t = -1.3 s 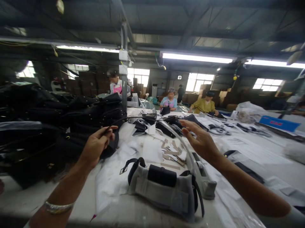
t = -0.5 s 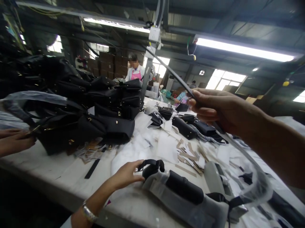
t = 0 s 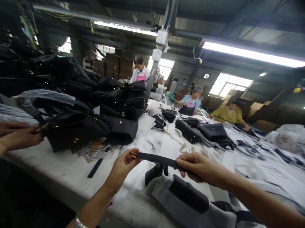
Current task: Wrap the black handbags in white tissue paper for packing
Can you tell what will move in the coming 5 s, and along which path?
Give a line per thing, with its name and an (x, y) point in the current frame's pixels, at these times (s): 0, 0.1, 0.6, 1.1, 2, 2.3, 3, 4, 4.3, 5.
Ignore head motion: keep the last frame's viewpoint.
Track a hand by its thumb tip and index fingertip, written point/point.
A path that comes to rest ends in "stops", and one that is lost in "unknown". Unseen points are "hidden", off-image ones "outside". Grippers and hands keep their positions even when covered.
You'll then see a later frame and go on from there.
black shoulder strap: (174, 163) (175, 165) (179, 165) (163, 145) (187, 148) (198, 148) (189, 153) (195, 153) (200, 148) (174, 151)
left hand: (141, 159)/(139, 151) (142, 157)/(139, 147) (148, 158)/(148, 148) (171, 153)/(168, 146) (184, 158)/(182, 153) (184, 160)/(182, 153) (184, 162)/(183, 156) (187, 159)/(186, 155) (185, 157)/(183, 154) (183, 155)/(179, 152)
right hand: (176, 160)/(182, 175) (176, 162)/(183, 177) (183, 162)/(186, 173) (159, 153)/(158, 139) (197, 138)/(194, 137) (198, 144)/(190, 147) (200, 148)/(191, 146) (209, 145)/(205, 146) (198, 148)/(192, 145) (184, 153)/(178, 150)

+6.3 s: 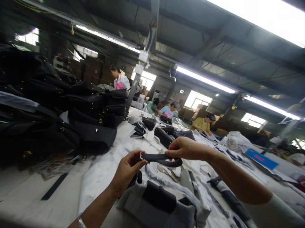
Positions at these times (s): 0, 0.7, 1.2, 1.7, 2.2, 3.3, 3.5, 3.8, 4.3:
black shoulder strap: (160, 158) (157, 159) (153, 158) (149, 156) (150, 157) (155, 169) (154, 171) (153, 172) (150, 171)
left hand: (147, 160)/(145, 153) (148, 162)/(146, 152) (136, 155)/(137, 149) (131, 167)/(134, 161) (99, 175)/(99, 170) (145, 177)/(147, 169) (142, 173)/(144, 167) stops
right hand: (166, 153)/(173, 160) (148, 158)/(148, 148) (151, 172)/(147, 148) (155, 160)/(154, 162) (162, 161)/(159, 160) (159, 164)/(159, 171) (158, 169)/(161, 178) (156, 169)/(158, 178) (153, 169)/(149, 171)

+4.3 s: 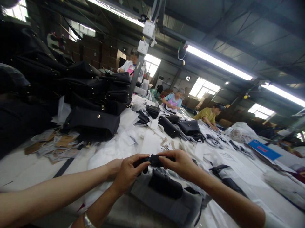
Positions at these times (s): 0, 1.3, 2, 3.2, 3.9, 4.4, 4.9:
black shoulder strap: (156, 160) (153, 165) (153, 165) (148, 166) (155, 165) (159, 171) (157, 172)
left hand: (149, 162)/(150, 156) (151, 169)/(151, 161) (147, 167)/(150, 163) (107, 164)/(104, 158) (141, 171)/(143, 167) (147, 177)/(148, 175) (146, 176)/(149, 172)
right hand: (160, 159)/(155, 160) (151, 162)/(154, 168) (150, 175)/(149, 161) (160, 171)/(157, 168) (155, 182)/(152, 175) (151, 181)/(151, 183) (150, 180)/(149, 179)

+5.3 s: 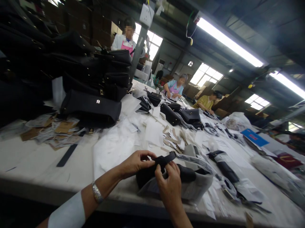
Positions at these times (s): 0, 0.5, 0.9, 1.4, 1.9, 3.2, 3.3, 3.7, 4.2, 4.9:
black handbag in white tissue: (172, 177) (170, 177) (171, 176) (171, 174) (175, 182) (204, 202) (207, 205) (203, 206) (196, 201) (205, 207)
black shoulder strap: (165, 159) (167, 160) (168, 160) (167, 156) (193, 163) (209, 167) (211, 169) (203, 175) (200, 167) (206, 165)
left hand: (155, 163)/(157, 160) (157, 161)/(158, 159) (157, 163)/(158, 161) (153, 160)/(156, 159) (183, 159)/(178, 156) (198, 170)/(189, 170) (200, 173)/(194, 171) (197, 183)/(189, 169) (197, 176)/(193, 162) (199, 173)/(193, 162)
right hand: (159, 165)/(156, 161) (159, 166)/(156, 163) (159, 168)/(156, 164) (158, 163)/(155, 160) (203, 172)/(199, 164) (203, 174)/(194, 164) (207, 175)/(195, 162) (197, 169)/(191, 161) (199, 173)/(194, 162) (204, 167)/(204, 167)

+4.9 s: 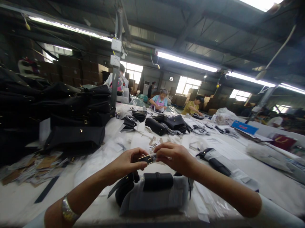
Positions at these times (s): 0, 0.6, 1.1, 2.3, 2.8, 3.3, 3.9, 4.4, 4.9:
black handbag in white tissue: (154, 191) (151, 191) (153, 189) (155, 189) (153, 184) (153, 168) (153, 173) (153, 173) (149, 187)
black shoulder strap: (153, 157) (150, 162) (149, 159) (157, 156) (154, 157) (162, 146) (161, 149) (161, 149) (161, 152)
translucent strap sleeve: hidden hidden hidden hidden hidden hidden (105, 169) (123, 201) outside
left hand: (149, 165)/(150, 158) (151, 169)/(154, 161) (147, 161)/(146, 152) (131, 164)/(134, 162) (125, 193)/(123, 180) (144, 205)/(138, 183) (106, 175)/(106, 174) (118, 214)/(120, 198) outside
right hand: (156, 159)/(157, 160) (153, 165)/(152, 165) (149, 164)/(147, 156) (166, 166)/(161, 163) (173, 182)/(183, 172) (162, 151)/(163, 145) (160, 202)/(158, 194) (137, 212)/(136, 195) outside

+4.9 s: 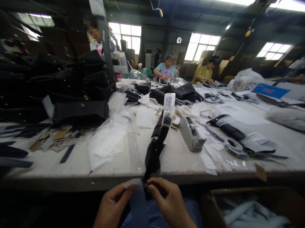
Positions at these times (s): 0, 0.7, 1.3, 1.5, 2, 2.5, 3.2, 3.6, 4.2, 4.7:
black handbag in white tissue: (156, 149) (154, 150) (153, 149) (154, 149) (154, 148) (157, 145) (161, 137) (156, 138) (150, 135) (151, 135)
black shoulder strap: (167, 117) (169, 116) (168, 116) (169, 116) (169, 116) (167, 117) (164, 116) (159, 114) (154, 112) (155, 114)
translucent strap sleeve: (138, 201) (123, 221) (125, 224) (124, 224) (122, 220) (141, 206) (145, 177) (140, 179) (143, 157) (142, 166)
left hand: (135, 186)/(139, 182) (131, 195)/(133, 195) (135, 202)/(138, 199) (134, 201)/(138, 198) (133, 195)/(136, 190) (146, 176)/(151, 173) (149, 149)/(144, 143) (145, 159)/(145, 156) (141, 164)/(149, 154) (145, 180)/(152, 172)
right hand: (148, 186)/(145, 182) (143, 181)/(144, 187) (143, 182)/(144, 187) (144, 182)/(145, 185) (144, 182)/(148, 190) (159, 173)/(154, 167) (151, 158)/(148, 163) (151, 153)/(149, 163) (146, 150)/(145, 160) (147, 151)/(149, 163)

